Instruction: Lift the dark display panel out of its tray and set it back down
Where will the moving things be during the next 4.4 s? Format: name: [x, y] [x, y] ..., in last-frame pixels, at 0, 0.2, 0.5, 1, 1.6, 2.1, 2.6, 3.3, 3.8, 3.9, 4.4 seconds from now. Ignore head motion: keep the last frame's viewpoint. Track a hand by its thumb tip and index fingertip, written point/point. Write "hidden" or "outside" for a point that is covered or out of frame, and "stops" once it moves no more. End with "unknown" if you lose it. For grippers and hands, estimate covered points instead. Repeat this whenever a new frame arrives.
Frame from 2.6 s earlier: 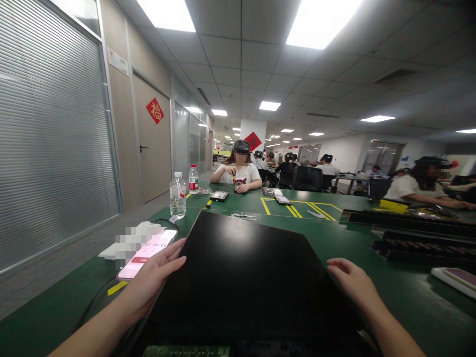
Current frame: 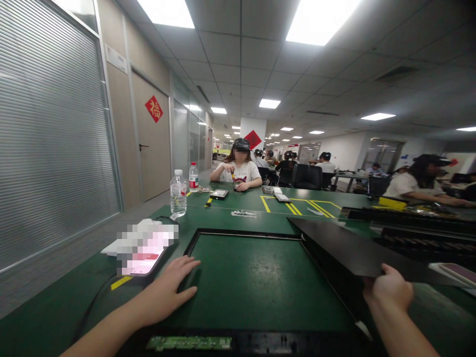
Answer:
dark display panel: hidden [354, 247] [348, 250] [345, 248] [343, 241] [312, 244] [272, 248] [239, 252] [240, 257] [240, 257] [247, 260]
left hand: [195, 287]/[200, 262] [195, 288]/[201, 264] [195, 289]/[202, 266] [195, 289]/[201, 267] [192, 279]/[200, 259] [190, 250]/[193, 239] [185, 244]/[195, 240] [174, 235]/[181, 228] [182, 240]/[184, 233] [183, 241]/[185, 232] [190, 244]/[192, 237]

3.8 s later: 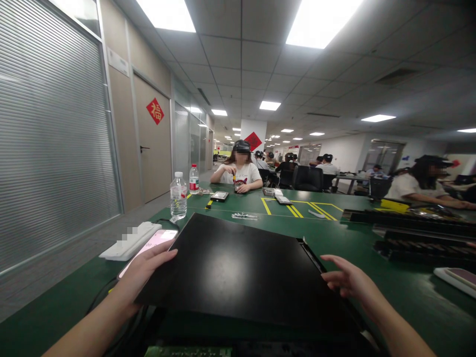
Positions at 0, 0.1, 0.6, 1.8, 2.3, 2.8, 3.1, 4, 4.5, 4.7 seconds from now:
dark display panel: [239, 266] [240, 266] [247, 270] [248, 275] [248, 277] [250, 276] [250, 276] [246, 280] stops
left hand: [179, 249]/[181, 241] [180, 250]/[182, 240] [186, 253]/[190, 245] [191, 261]/[197, 253] [190, 262]/[195, 253] [195, 263]/[192, 249] [192, 264]/[193, 251] [186, 264]/[191, 263] [187, 276]/[191, 257] [183, 289]/[192, 267]
right hand: [331, 261]/[322, 259] [332, 259]/[322, 259] [339, 257]/[331, 259] [328, 261]/[326, 267] [327, 266]/[326, 270] [327, 268]/[326, 272] [328, 268]/[326, 272] [323, 269]/[322, 272] stops

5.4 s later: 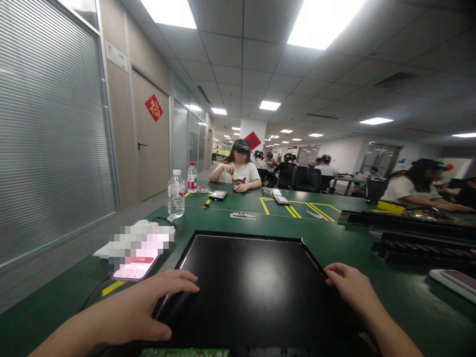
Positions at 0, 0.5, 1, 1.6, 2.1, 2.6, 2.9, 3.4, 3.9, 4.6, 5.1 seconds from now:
left hand: [159, 337]/[193, 288] [153, 339]/[196, 294] [158, 334]/[193, 294] [174, 281]/[183, 277] [167, 284]/[184, 277] [169, 283]/[183, 262] [168, 282]/[187, 264] [173, 272]/[187, 252] [181, 267]/[180, 252] [185, 272]/[187, 254] [186, 271]/[189, 252]
right hand: [329, 270]/[324, 274] [328, 270]/[324, 273] [329, 272]/[326, 276] [330, 274]/[327, 277] [330, 275]/[326, 278] [334, 275]/[330, 277] [336, 288]/[326, 280] stops

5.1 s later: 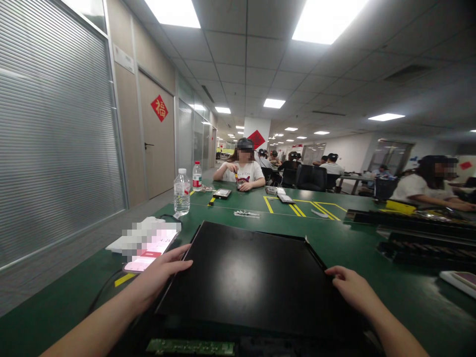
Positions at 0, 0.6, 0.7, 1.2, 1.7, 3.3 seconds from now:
dark display panel: [253, 273] [254, 271] [253, 271] [254, 271] [253, 270] [264, 263]
left hand: [194, 260]/[196, 245] [194, 260]/[199, 243] [194, 260]/[199, 243] [194, 261]/[199, 244] [195, 258]/[200, 236] [188, 241]/[194, 237]
right hand: [338, 281]/[326, 275] [338, 280]/[326, 274] [338, 280]/[326, 274] [337, 280]/[326, 274] [339, 283]/[326, 274] [346, 257]/[334, 266]

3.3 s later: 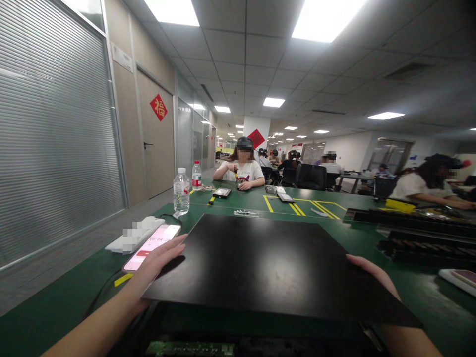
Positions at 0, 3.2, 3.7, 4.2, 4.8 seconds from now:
dark display panel: [264, 262] [361, 250] [323, 250] [273, 252] [252, 258]
left hand: [186, 241]/[192, 237] outside/[217, 297] [198, 271]/[206, 255] [185, 244]/[192, 239] [185, 246]/[190, 234]
right hand: [346, 256]/[335, 265] [379, 268]/[390, 268] unknown

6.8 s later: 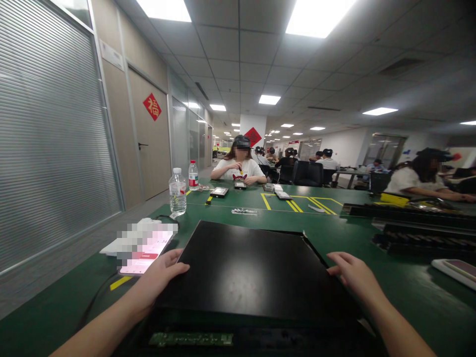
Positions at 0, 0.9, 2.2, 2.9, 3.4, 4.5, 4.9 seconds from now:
left hand: [194, 263]/[195, 249] [192, 268]/[197, 250] [190, 267]/[192, 253] [185, 276]/[193, 266] [186, 279]/[188, 261] [164, 325]/[194, 299] [164, 325]/[194, 295]
right hand: [331, 254]/[328, 258] [328, 264]/[325, 266] stops

